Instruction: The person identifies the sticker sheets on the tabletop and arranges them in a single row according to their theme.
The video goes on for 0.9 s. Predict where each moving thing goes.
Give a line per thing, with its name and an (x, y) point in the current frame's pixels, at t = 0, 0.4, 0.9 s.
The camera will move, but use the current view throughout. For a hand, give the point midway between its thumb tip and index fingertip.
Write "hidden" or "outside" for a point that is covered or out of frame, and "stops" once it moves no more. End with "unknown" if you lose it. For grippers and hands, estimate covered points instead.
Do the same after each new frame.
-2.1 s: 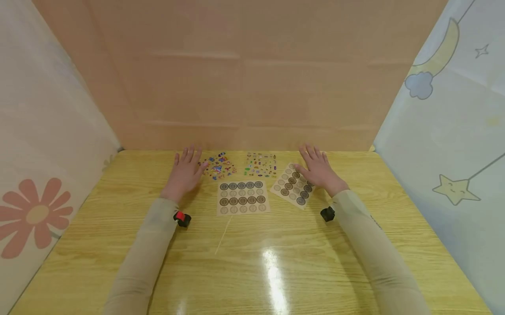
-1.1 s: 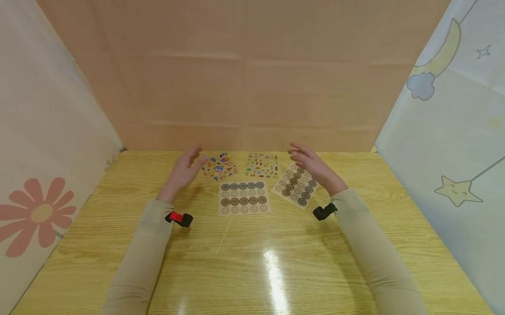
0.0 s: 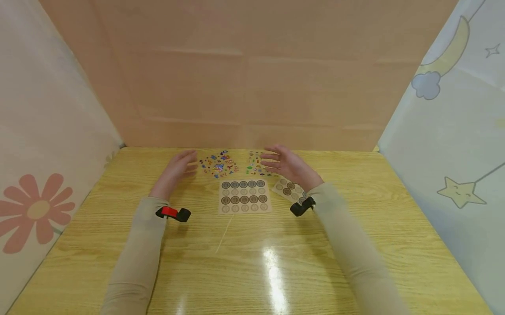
right hand: (272, 146) (264, 148) (255, 146)

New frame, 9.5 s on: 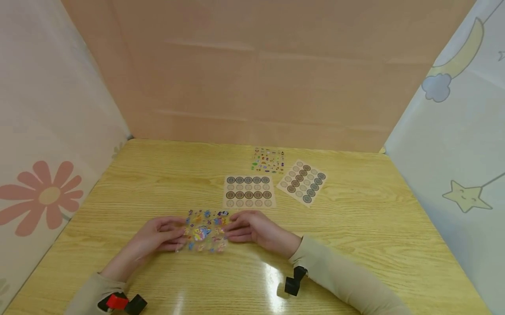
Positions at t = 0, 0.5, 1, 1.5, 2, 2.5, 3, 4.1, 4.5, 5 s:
left hand: (185, 228) (176, 223) (172, 225) (172, 226) (171, 227) (171, 228) (170, 226) (168, 220) stops

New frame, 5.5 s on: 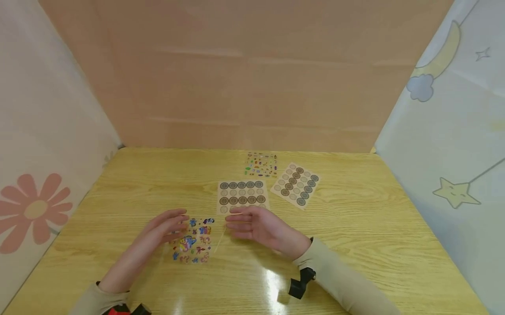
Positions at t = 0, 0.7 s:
left hand: (185, 215) (216, 198)
right hand: (238, 213) (262, 190)

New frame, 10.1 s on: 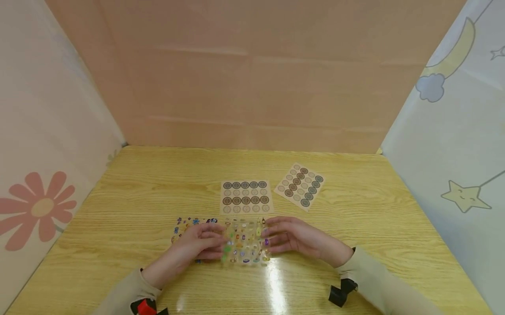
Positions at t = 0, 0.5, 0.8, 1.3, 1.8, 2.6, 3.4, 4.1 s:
left hand: (226, 237) (223, 237) (222, 236) (221, 235) (221, 236) (221, 234) (220, 234) (230, 210)
right hand: (271, 230) (271, 232) (272, 232) (273, 233) (273, 231) (277, 233) (277, 232) (290, 204)

